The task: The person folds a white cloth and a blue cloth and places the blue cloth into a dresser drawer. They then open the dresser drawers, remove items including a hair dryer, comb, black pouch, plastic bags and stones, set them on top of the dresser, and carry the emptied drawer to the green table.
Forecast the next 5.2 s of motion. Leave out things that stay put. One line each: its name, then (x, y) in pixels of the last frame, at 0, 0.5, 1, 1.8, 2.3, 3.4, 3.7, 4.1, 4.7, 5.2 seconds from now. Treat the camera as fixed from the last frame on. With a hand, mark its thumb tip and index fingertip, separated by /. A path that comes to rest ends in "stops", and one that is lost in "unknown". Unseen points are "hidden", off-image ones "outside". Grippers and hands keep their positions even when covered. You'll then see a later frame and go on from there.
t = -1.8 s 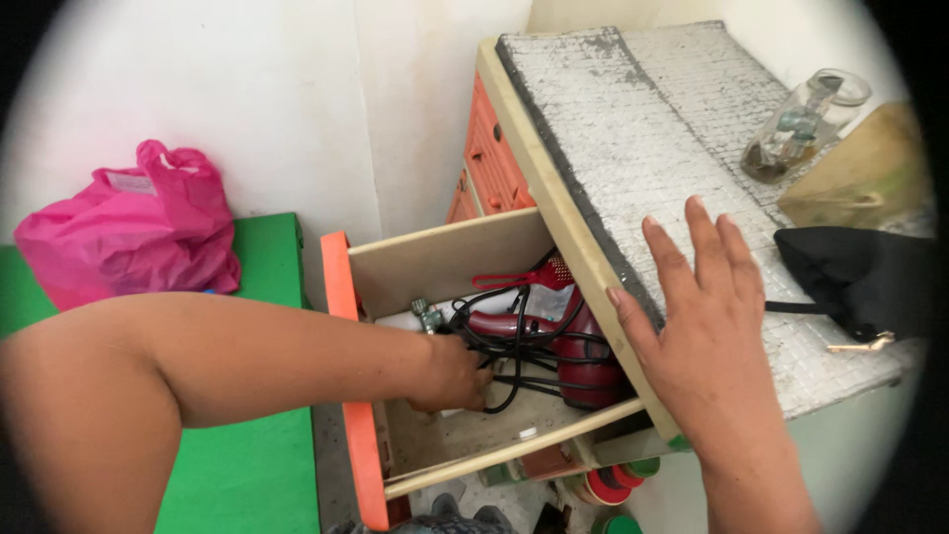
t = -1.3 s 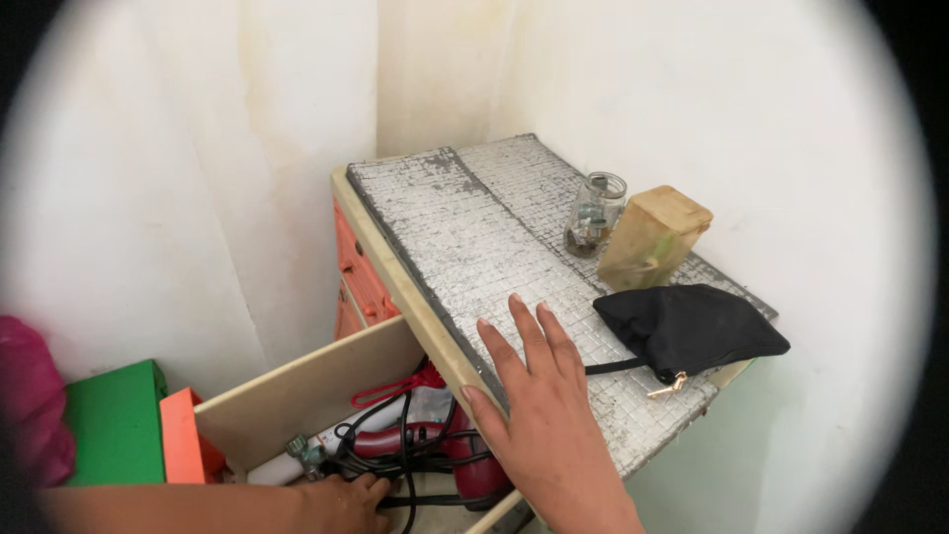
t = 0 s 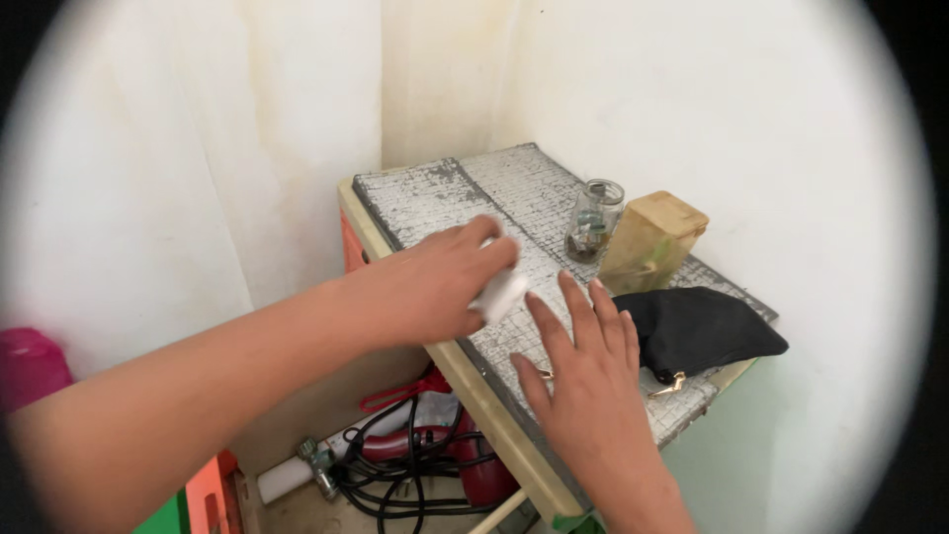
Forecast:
white and black plug adapters: (501, 294) (601, 282) stops
greenish metal valve: (317, 464) (317, 464) (317, 464) (317, 464) hidden (565, 274) (557, 277) (567, 282) stops
red hairbrush: (415, 387) (415, 387) (415, 387) (415, 387) (415, 387) (415, 387) (415, 387) (415, 387) (401, 378) (388, 370)
left hand: (474, 319)/(504, 268) (578, 292)/(605, 257) (494, 327)/(531, 272) (304, 440)/(317, 406) (285, 476)/(298, 432) (484, 344)/(516, 283) (438, 350)/(468, 293) (365, 411)/(392, 363) (388, 389)/(401, 360) (298, 434)/(310, 414)
right hand: (521, 362)/(539, 299) (561, 345)/(582, 289) (536, 342)/(557, 284) (357, 450)/(333, 406) (331, 459)/(313, 449) (575, 275)/(594, 263) (553, 290)/(570, 272) (417, 387)/(412, 368) (427, 400)/(424, 377) (372, 422)/(352, 366)

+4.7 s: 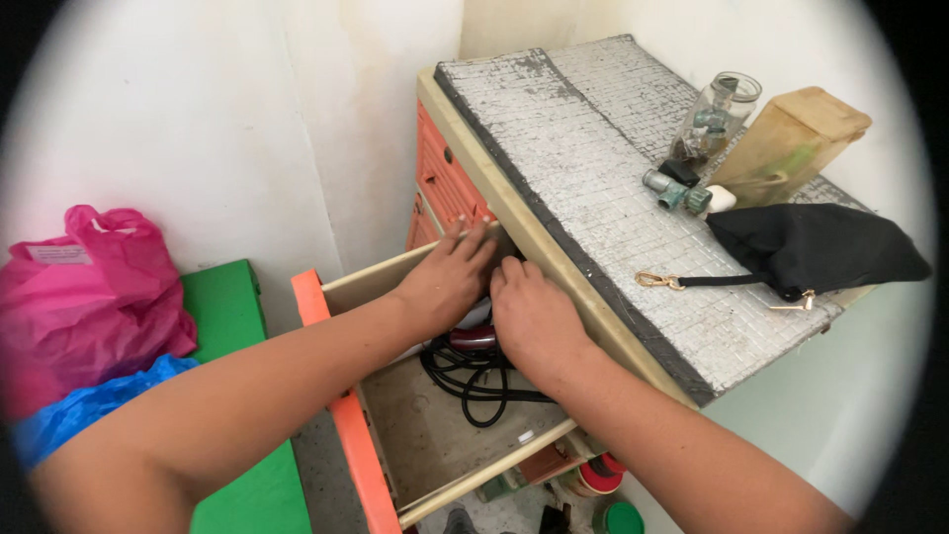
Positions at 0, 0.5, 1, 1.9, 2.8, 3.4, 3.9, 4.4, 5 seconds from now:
red hairbrush: (494, 277) (487, 268) (622, 150) (645, 128) (625, 137) stops
maroon hair dryer with black cord: (477, 341) (477, 341) (477, 341) (477, 341) (477, 341) (477, 341) (539, 373) (483, 384) (484, 360)
left hand: (468, 291)/(480, 264) (406, 320)/(418, 302) (511, 204)/(544, 158) (551, 180)/(589, 156) (498, 242)/(515, 199) (508, 384)/(534, 300) (501, 362)/(515, 311) (444, 366)/(477, 317) (439, 350)/(491, 284)
right hand: (512, 303)/(508, 282) (467, 316)/(449, 261) (559, 185)/(552, 174) (607, 169)/(595, 147) (544, 213)/(534, 154) (525, 311)/(497, 249) (539, 321)/(515, 265) (500, 404)/(473, 316) (499, 414)/(466, 341)

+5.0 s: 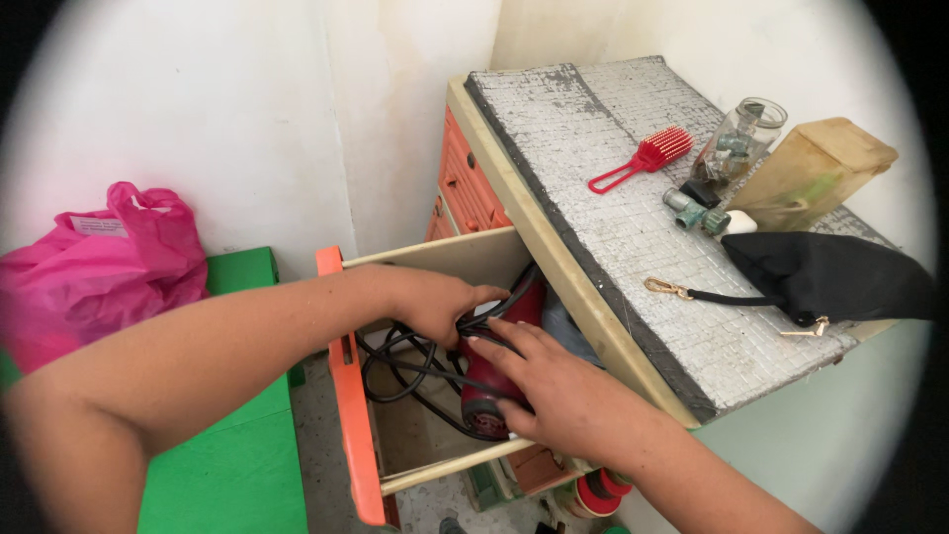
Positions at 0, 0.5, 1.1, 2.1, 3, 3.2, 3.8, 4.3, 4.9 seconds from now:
maroon hair dryer with black cord: (497, 353) (491, 347) (474, 254) (628, 73) (608, 97) stops
translucent white plastic bag: (565, 329) (565, 329) (565, 329) (565, 329) (565, 329) (565, 329) (565, 329) (565, 329) (544, 355)
left hand: (451, 349)/(507, 290) (454, 318)/(515, 284) (383, 279)/(466, 157) (558, 103)/(594, 21) (532, 150)/(548, 73) (514, 182)/(534, 103) (476, 320)/(508, 291) (505, 356)/(555, 303) (486, 363)/(491, 363)
right hand: (504, 415)/(478, 341) (503, 417)/(506, 310) (456, 399)/(427, 299) (628, 148)/(602, 99) (581, 197)/(579, 118) (569, 208)/(568, 127) (548, 234)/(533, 172) (543, 240)/(524, 178) (528, 273)/(501, 219)

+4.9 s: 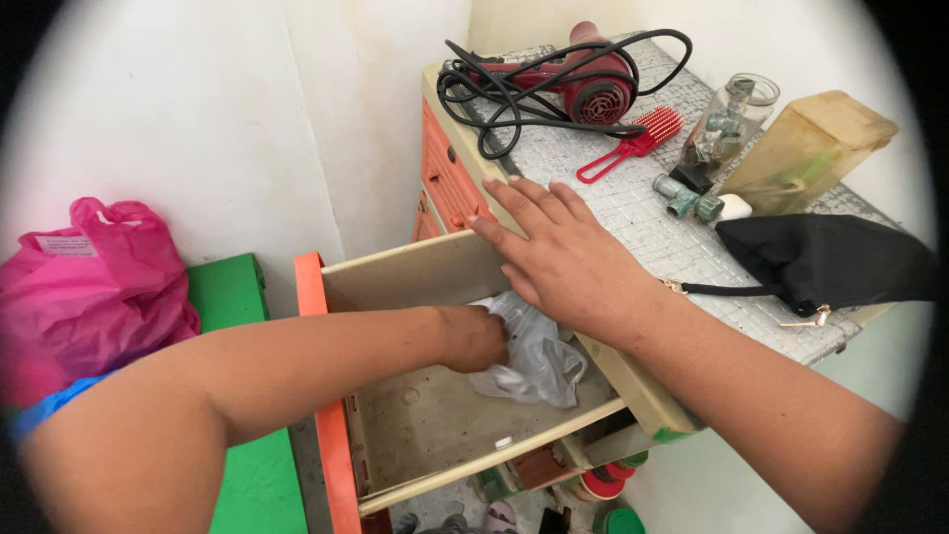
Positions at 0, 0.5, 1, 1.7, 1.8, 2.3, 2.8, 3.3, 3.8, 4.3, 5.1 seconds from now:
translucent white plastic bag: (534, 356) (530, 375) (497, 356) (476, 366) (476, 377) (483, 381) (485, 376) (490, 370) (485, 356) (503, 351) (485, 358)
large cream stone: hidden hidden (494, 362) hidden hidden hidden hidden hidden (486, 300) (630, 188) (648, 193)
left hand: (479, 359)/(484, 359) (525, 359)/(536, 355) (422, 387)/(428, 376) (396, 359)/(410, 337) (405, 362)/(420, 338) (440, 359)/(444, 345) (434, 367)/(430, 348) (435, 349)/(446, 325) (430, 364)/(425, 349) (443, 330)/(462, 322) (439, 317)/(461, 299)
right hand: (514, 271)/(482, 216) (517, 307)/(476, 254) (523, 323)/(482, 281) (456, 372)/(452, 372) (455, 367)/(455, 365) (483, 351)/(470, 347) (470, 363)/(452, 358) (468, 363)/(455, 348) (526, 326)/(517, 283) (639, 224)/(670, 176) (496, 352)/(490, 346)

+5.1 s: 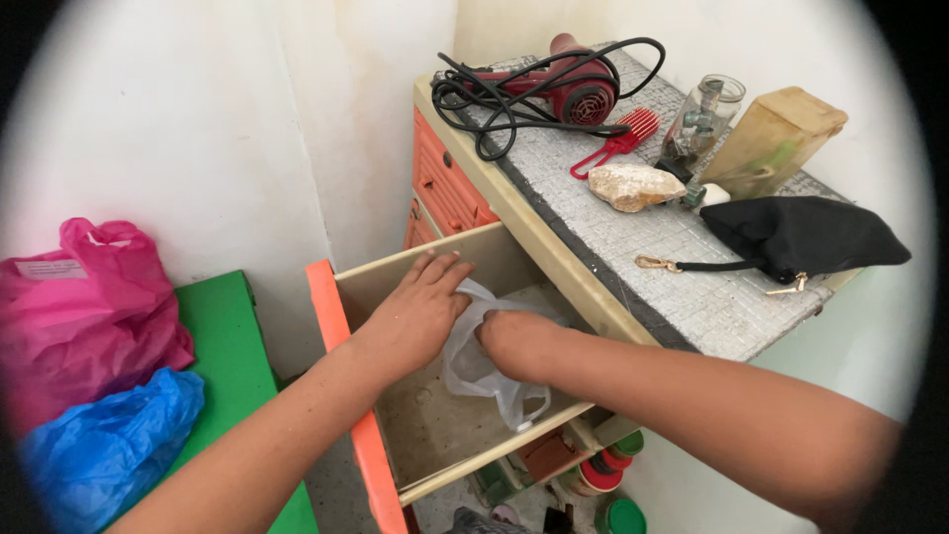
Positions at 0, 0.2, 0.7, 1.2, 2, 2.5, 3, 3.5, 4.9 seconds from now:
translucent white plastic bag: (486, 356) (499, 358) (499, 358) (505, 352) (507, 336) (498, 323) (510, 380) (496, 381) (622, 109)
small brownish stone: hidden hidden hidden (542, 277) (655, 231) (672, 230) stops
left hand: (444, 317)/(464, 298) (457, 328)/(494, 279) (474, 341)/(495, 270) (457, 308)/(488, 297) (464, 273)/(483, 252) (486, 254)/(499, 210) (483, 383)/(504, 333) (461, 351)/(467, 351) (604, 98)/(637, 23)
right hand: (498, 349)/(491, 344) (486, 347)/(480, 337) (494, 341)/(489, 326) (583, 299)/(558, 264) (679, 242)/(661, 208) (543, 364)/(505, 336) (532, 371)/(517, 370) (532, 340)/(512, 332) (663, 37)/(655, 35)

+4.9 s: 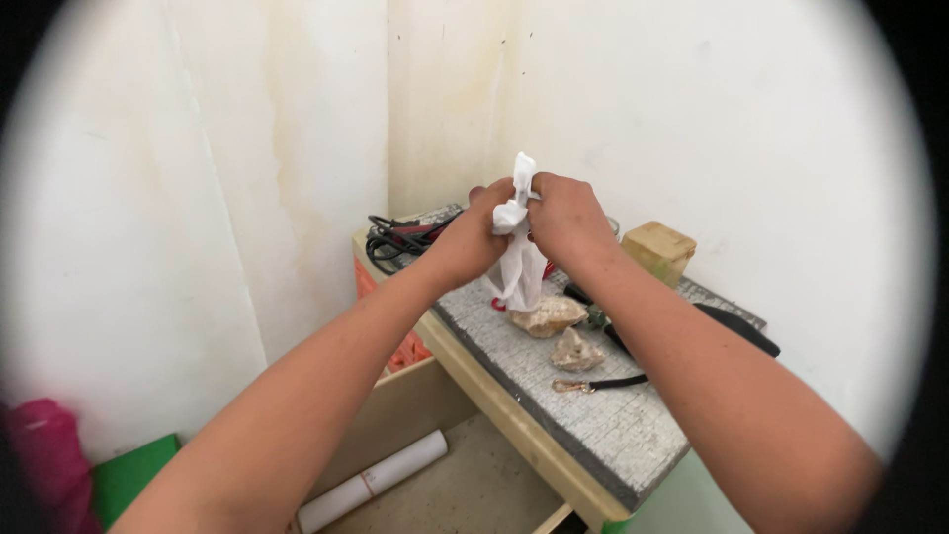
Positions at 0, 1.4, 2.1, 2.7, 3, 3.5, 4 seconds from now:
translucent white plastic bag: (517, 252) (524, 252) (528, 266) stops
rolled white paper: (372, 481) (372, 481) (372, 481) (372, 481) (425, 456) outside (463, 401)
left hand: (503, 243)/(516, 188) (534, 307)/(529, 252) (531, 316)/(511, 250) (415, 472)/(421, 431) (402, 483)/(398, 457) outside (398, 434)/(437, 409)
right hand: (533, 201)/(529, 198) (532, 283)/(527, 261) (531, 296)/(518, 270) (480, 395)/(466, 341) (487, 402)/(468, 361) (483, 416)/(466, 372) (491, 418)/(480, 359)

